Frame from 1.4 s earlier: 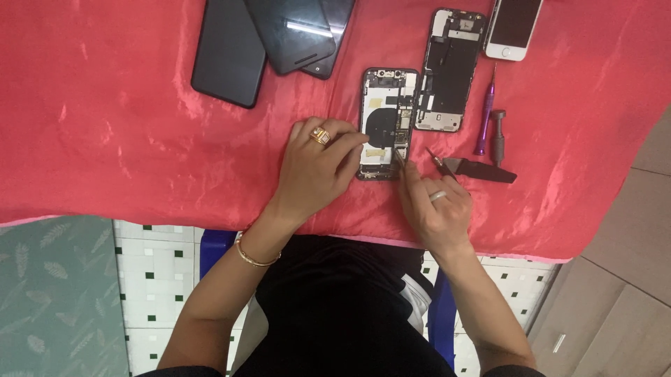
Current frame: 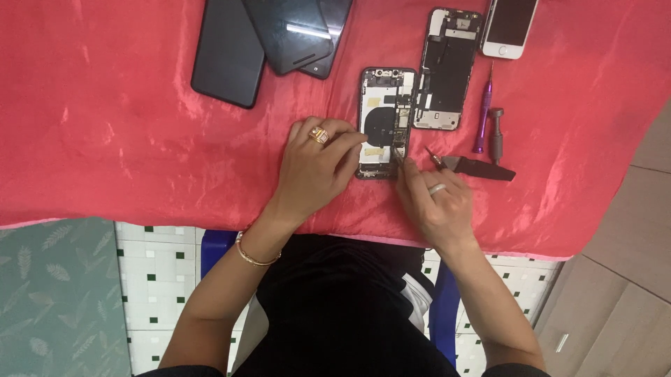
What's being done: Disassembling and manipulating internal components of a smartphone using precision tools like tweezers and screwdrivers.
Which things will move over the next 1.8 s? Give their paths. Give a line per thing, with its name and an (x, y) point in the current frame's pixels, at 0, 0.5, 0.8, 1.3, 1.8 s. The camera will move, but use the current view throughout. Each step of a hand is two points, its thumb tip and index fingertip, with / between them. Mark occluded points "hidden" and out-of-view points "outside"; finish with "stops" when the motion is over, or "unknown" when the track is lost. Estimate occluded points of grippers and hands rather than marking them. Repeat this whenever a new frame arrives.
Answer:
metal tweezers: (399, 158) (400, 156) (408, 155) (532, 131) (554, 114)
small metal phone bracket: hidden (395, 146) (440, 135) (517, 116) (530, 99)
left hand: (358, 146)/(363, 141) (357, 145)/(364, 141) (357, 145)/(364, 141) (361, 146)/(368, 137) (368, 145)/(376, 135)
right hand: (403, 172)/(405, 164) (405, 171)/(406, 163) (413, 165)/(415, 158) (534, 138)/(532, 141) (559, 121)/(556, 120)

